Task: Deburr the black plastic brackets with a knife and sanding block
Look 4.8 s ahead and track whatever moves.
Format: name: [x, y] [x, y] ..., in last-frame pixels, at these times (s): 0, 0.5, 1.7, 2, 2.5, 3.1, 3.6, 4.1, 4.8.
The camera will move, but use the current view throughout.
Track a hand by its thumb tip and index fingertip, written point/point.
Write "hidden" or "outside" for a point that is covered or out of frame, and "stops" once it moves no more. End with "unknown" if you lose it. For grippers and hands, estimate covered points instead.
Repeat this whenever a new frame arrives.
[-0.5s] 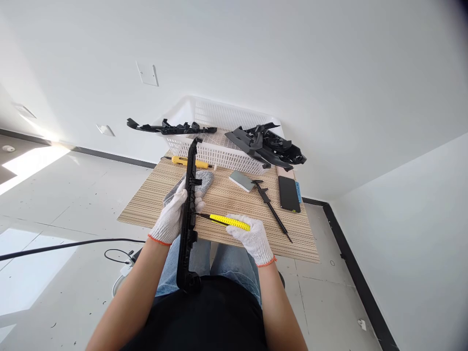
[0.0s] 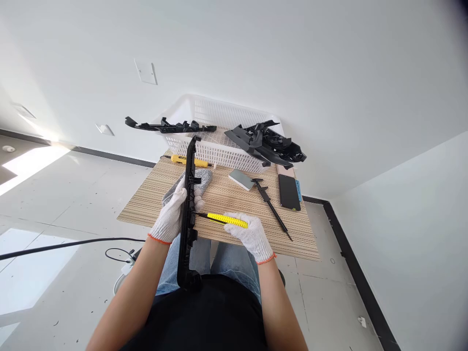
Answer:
long black plastic bracket: [187, 214] [188, 215] [186, 218] [186, 218] [189, 217] [190, 214] [189, 216] [188, 228] [188, 237]
yellow utility knife: [224, 219] [224, 213] [228, 210] [231, 209] [232, 212] [236, 205] [241, 197] stops
left hand: [187, 188]/[189, 175] [188, 190]/[191, 175] [187, 191]/[191, 175] [189, 190]/[197, 185] [195, 190]/[192, 189] [188, 179]/[196, 186] [190, 181]/[194, 189] [190, 181]/[200, 192] [196, 197]/[202, 187]
right hand: [222, 227]/[221, 216] [223, 219]/[222, 218] [225, 217]/[224, 206] [230, 217]/[230, 204] [231, 218]/[230, 209] [235, 211]/[235, 204] [238, 205]/[240, 202] [243, 204]/[242, 203] [242, 206]/[243, 202]

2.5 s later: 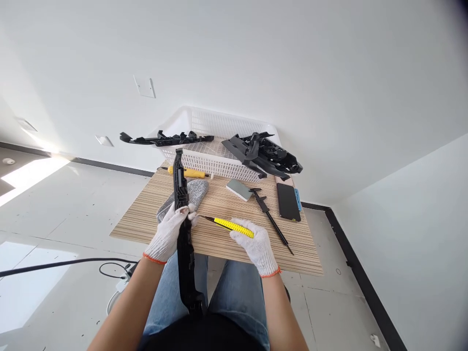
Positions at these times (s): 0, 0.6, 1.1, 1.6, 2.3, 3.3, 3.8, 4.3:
long black plastic bracket: [184, 232] [186, 229] [185, 232] [184, 243] [184, 254] [186, 283] [194, 283] [196, 283]
yellow utility knife: [230, 225] [234, 217] [239, 209] [242, 210] [241, 211] [244, 215] [245, 215] [250, 270]
left hand: [191, 204]/[188, 202] [184, 193]/[193, 199] [186, 194]/[191, 202] [186, 194]/[196, 205] [192, 211]/[199, 200] [186, 254]/[199, 245] [198, 271]/[207, 278] [200, 252]/[213, 265]
right hand: [229, 232]/[228, 221] [233, 225]/[234, 216] [236, 218]/[238, 213] [241, 217]/[240, 215] [240, 219]/[241, 214] [242, 224]/[243, 222] [245, 223]/[245, 220] [253, 280]/[250, 274]

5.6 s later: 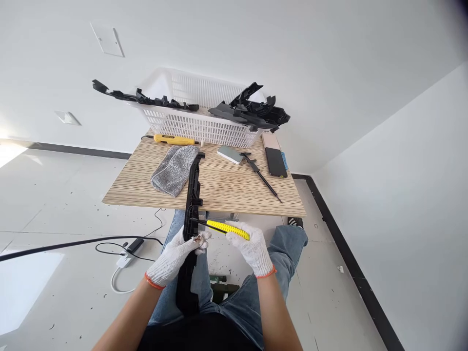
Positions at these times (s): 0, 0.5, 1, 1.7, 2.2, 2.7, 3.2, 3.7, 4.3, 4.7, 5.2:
long black plastic bracket: [189, 234] [187, 234] [181, 234] [179, 238] [178, 241] [178, 237] [178, 235] [179, 239] [185, 237] [187, 234] [188, 230]
yellow utility knife: [225, 228] [224, 228] [223, 228] [229, 225] [217, 195] [207, 181] [220, 171] [220, 175] [224, 179] [225, 181] [226, 183]
black smartphone: [276, 162] [276, 162] [276, 162] [276, 162] [276, 162] [276, 162] [276, 162] [276, 162] [276, 162] [276, 162] [271, 153]
grey cloth: [174, 170] [174, 170] [174, 170] [174, 170] [174, 170] [174, 170] [180, 157] [177, 165] [175, 170] stops
left hand: [206, 237]/[202, 237] [204, 235]/[200, 238] [197, 235]/[196, 237] unknown
right hand: [223, 236]/[220, 227] [222, 237]/[219, 228] [220, 236]/[218, 225] [228, 230]/[226, 220] [218, 203]/[217, 195] [209, 185]/[207, 185] [225, 173]/[226, 178] [224, 177]/[224, 181] [227, 181]/[224, 180] unknown

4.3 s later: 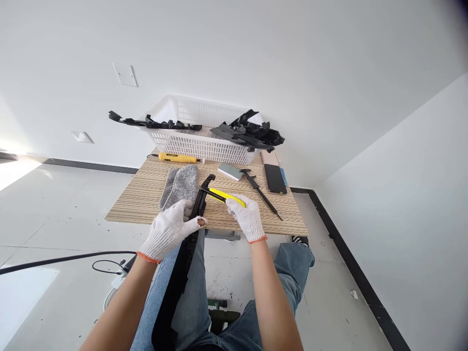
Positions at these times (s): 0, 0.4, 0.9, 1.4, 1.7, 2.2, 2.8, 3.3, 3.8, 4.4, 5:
long black plastic bracket: [184, 255] [186, 252] [188, 248] [187, 247] [188, 248] [186, 253] [185, 252] [189, 257] [189, 255] [186, 247] [187, 245]
black smartphone: [275, 178] [275, 178] [270, 170] [271, 176] [272, 176] [273, 177] [267, 176] hidden hidden [151, 180] [151, 180]
grey cloth: [180, 187] [180, 187] [180, 187] [180, 187] [180, 187] [180, 187] [180, 187] [180, 187] [185, 184] [191, 181] [191, 181]
left hand: [201, 217]/[192, 209] [197, 213]/[194, 211] [190, 216]/[200, 201] [189, 216]/[200, 202] [190, 216]/[200, 202] [189, 216]/[200, 202] [188, 217]/[200, 203] [193, 221]/[195, 208] [197, 221]/[199, 206] [196, 192]/[190, 181] [199, 201]/[200, 185]

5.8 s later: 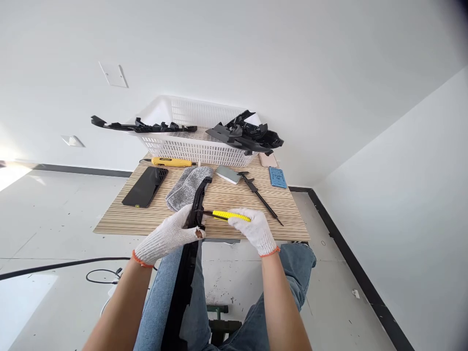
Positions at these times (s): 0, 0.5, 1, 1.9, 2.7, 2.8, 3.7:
yellow utility knife: [228, 215] [229, 213] [237, 198] [233, 201] [231, 198] [231, 197] [235, 194]
left hand: [202, 228]/[201, 219] [202, 227]/[200, 220] [202, 226]/[200, 221] [202, 227]/[201, 210] [202, 228]/[200, 223] [203, 228]/[200, 223] [199, 185]/[205, 191]
right hand: [228, 217]/[227, 212] [228, 216]/[227, 212] [237, 203]/[239, 195] [208, 194]/[206, 196] [229, 203]/[232, 220] [232, 205]/[236, 210] [244, 206]/[240, 195]

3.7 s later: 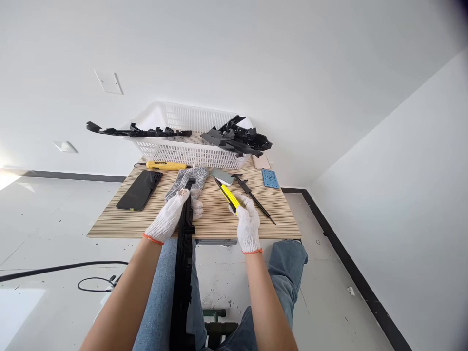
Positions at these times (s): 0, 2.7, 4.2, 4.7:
long black plastic bracket: [184, 255] [176, 264] hidden hidden
yellow utility knife: [229, 196] [216, 209] [219, 211] [216, 215]
left hand: [193, 187]/[200, 193] [182, 188]/[191, 207] unknown
right hand: [238, 207]/[234, 196] [222, 210]/[223, 223] [222, 211]/[221, 221] [217, 216]/[217, 225]

